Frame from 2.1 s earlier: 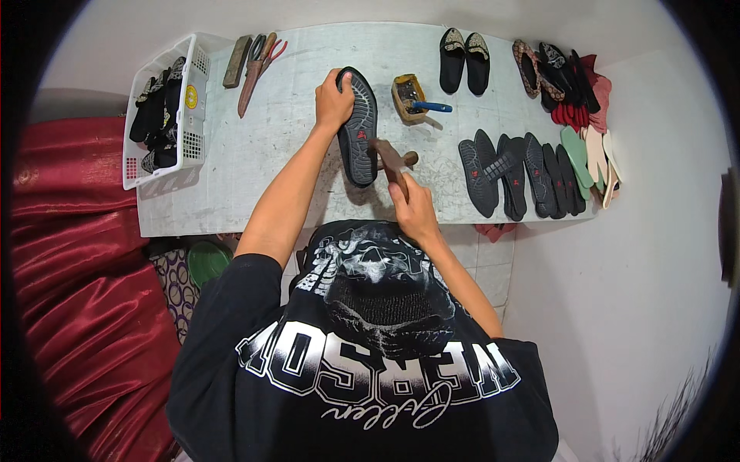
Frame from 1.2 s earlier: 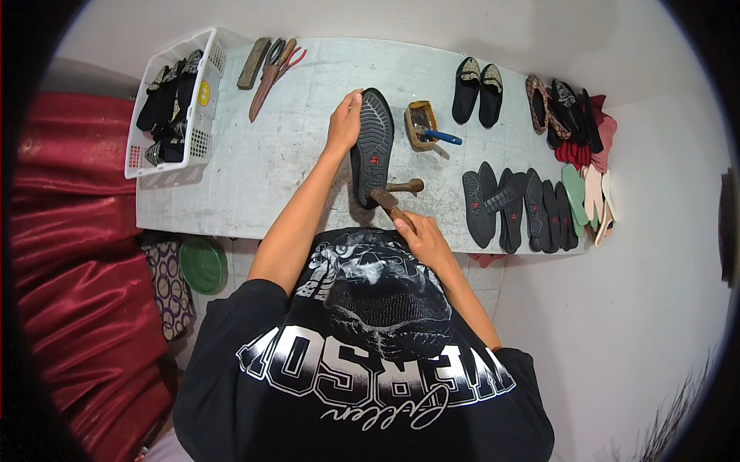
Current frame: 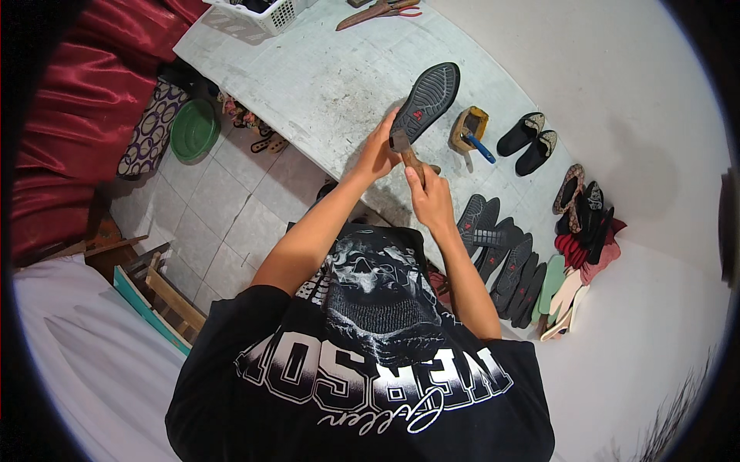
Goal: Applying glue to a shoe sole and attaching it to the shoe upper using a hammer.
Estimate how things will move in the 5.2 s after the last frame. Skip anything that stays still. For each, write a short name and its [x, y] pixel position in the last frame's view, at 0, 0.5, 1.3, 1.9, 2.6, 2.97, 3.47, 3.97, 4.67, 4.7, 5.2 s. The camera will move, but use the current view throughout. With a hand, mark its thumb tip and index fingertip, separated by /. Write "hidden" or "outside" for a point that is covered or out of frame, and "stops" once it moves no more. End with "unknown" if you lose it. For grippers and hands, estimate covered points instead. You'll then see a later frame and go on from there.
black loafer with patterned toe: [424, 106] [416, 123] [400, 136] [408, 133] [409, 135] [407, 135] [404, 133] [399, 133] [392, 141] stops
wooden-handled hammer: [410, 158] [411, 154] [428, 132] [422, 136] [436, 130] [441, 135] [435, 147] [426, 156] [412, 167] [413, 166] [389, 185]
left hand: [409, 148]/[398, 106] [392, 169]/[388, 127] [375, 179]/[370, 144] [420, 152]/[412, 98] [427, 154]/[413, 101] [423, 155]/[422, 102] [420, 151]/[420, 97] [419, 151]/[416, 94] [408, 139]/[416, 97] [407, 132]/[416, 96] [412, 134]/[424, 103]
right hand: [409, 168]/[418, 180] [408, 162]/[420, 174] [421, 138]/[429, 154] [419, 141]/[422, 157] [430, 129]/[429, 145] [432, 139]/[425, 152] [427, 151]/[422, 162] [420, 164]/[417, 170] [409, 170]/[401, 178] [407, 170]/[399, 177] [382, 180]/[378, 183]

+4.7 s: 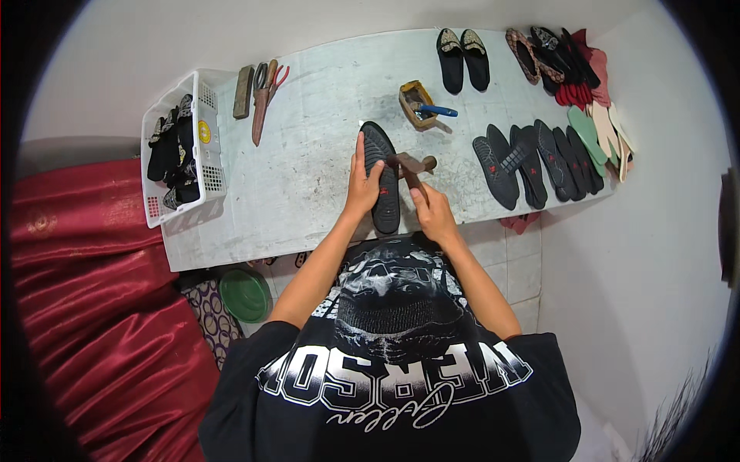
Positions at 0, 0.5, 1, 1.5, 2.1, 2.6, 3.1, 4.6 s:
black loafer with patterned toe: [383, 177] [384, 174] [384, 172] [385, 162] [385, 134] [383, 134] [382, 133] [384, 168]
wooden-handled hammer: [413, 180] [413, 211] [412, 216] [406, 212] [404, 211] [395, 214] [399, 203] [421, 152]
left hand: [383, 161]/[359, 131] [387, 159]/[369, 128] [386, 155]/[367, 126] [384, 144]/[368, 115] [382, 113]/[364, 84] [382, 114]/[363, 86] [381, 115]/[362, 88] [386, 155]/[366, 125]
right hand: [412, 189]/[413, 196] [405, 215]/[405, 215] [403, 220]/[403, 226] [394, 215]/[400, 225] [400, 220]/[403, 227] [388, 222]/[395, 229] [394, 211]/[403, 217] [419, 163]/[425, 166]

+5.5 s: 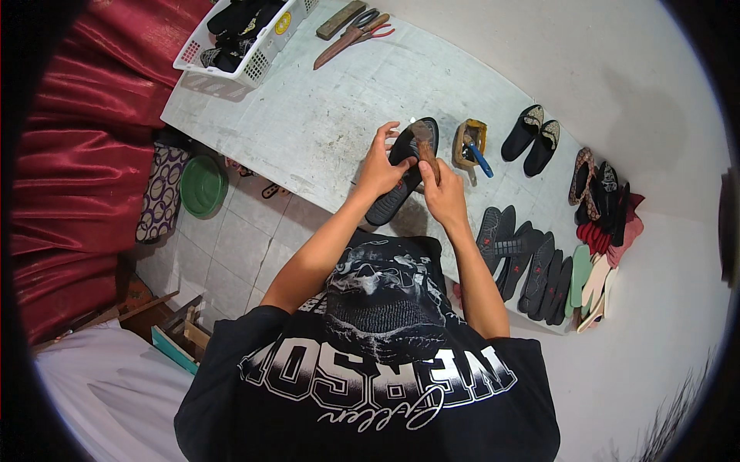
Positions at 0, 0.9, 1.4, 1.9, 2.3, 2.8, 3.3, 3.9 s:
wooden-handled hammer: [428, 154] [417, 179] [420, 176] [442, 145] [441, 152] [434, 172] [434, 174] [421, 189]
left hand: [416, 162]/[396, 124] [412, 164]/[388, 120] [414, 165]/[385, 120] [414, 163]/[388, 121] [413, 163]/[392, 124] [414, 162]/[392, 125] [385, 203]/[379, 187] [392, 192]/[383, 177]
right hand: [421, 162]/[429, 173] [411, 187]/[420, 194] [414, 185]/[422, 194] [438, 155]/[441, 168] [432, 161]/[432, 174] [427, 183]/[427, 193] [426, 184]/[429, 191] [416, 201]/[421, 205]

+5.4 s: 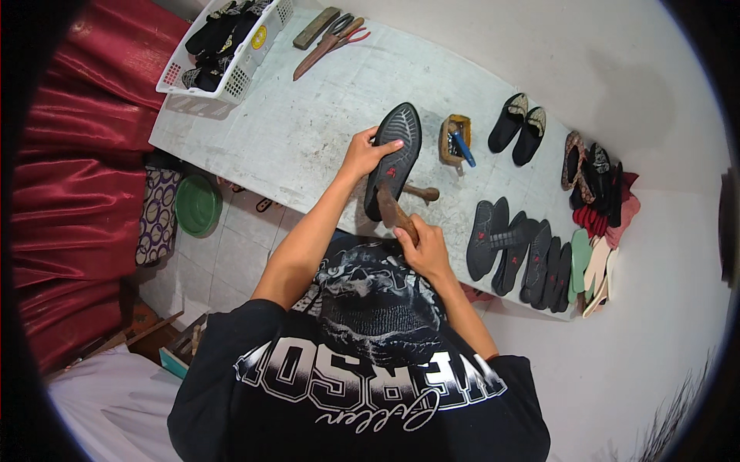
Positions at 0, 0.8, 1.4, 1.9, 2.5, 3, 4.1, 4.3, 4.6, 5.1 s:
wooden-handled hammer: [400, 219] [385, 237] [398, 227] [429, 197] [430, 146] [407, 159] [449, 212] [448, 208] [445, 208] [451, 215]
left hand: [400, 145]/[396, 137] [397, 146]/[393, 139] [402, 147]/[398, 139] [401, 153]/[398, 142] [407, 159]/[394, 139] [408, 159]/[398, 141] [446, 217]/[447, 211] [446, 214]/[449, 204] [443, 215]/[446, 203] [447, 209]/[453, 198]
right hand: [397, 229]/[410, 231] [383, 249]/[400, 246] [395, 241]/[409, 236] [423, 204]/[422, 211] [423, 151]/[413, 168] [401, 168]/[399, 181] [435, 228]/[448, 218] [431, 226]/[451, 212] [427, 236]/[448, 212] [427, 221]/[433, 205]

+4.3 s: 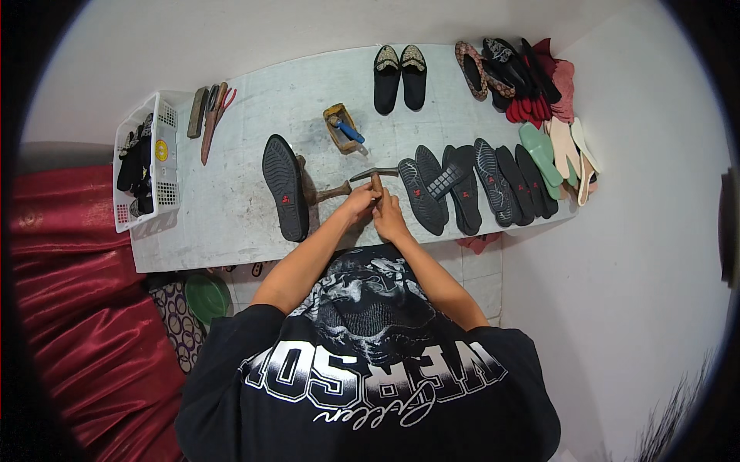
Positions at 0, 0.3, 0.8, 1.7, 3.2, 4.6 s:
black loafer with patterned toe: [286, 187] [286, 187] [286, 187] [296, 183] [275, 142] [155, 228]
left hand: [380, 193]/[382, 182] [378, 195]/[379, 183] [354, 194]/[355, 181] [310, 221]/[282, 190] [252, 191]/[237, 180] [153, 246]/[154, 240]
right hand: [373, 211]/[384, 188] [375, 221]/[383, 190] [357, 212]/[356, 195] [294, 168]/[312, 152] [309, 119]/[318, 69] [194, 198]/[194, 186]

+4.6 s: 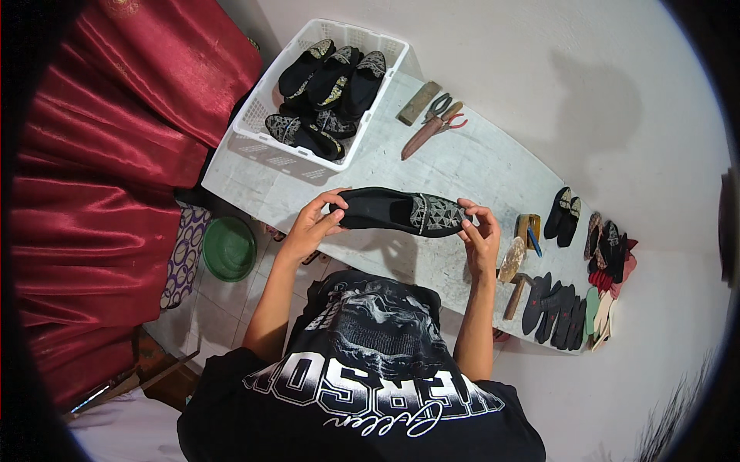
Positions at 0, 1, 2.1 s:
black loafer with patterned toe: [400, 213] [297, 138] [305, 130]
left hand: [341, 211]/[345, 204] [257, 137]/[278, 121] [337, 169]/[348, 149]
right hand: [463, 223]/[469, 212] [328, 162]/[328, 140] [377, 218]/[382, 195]

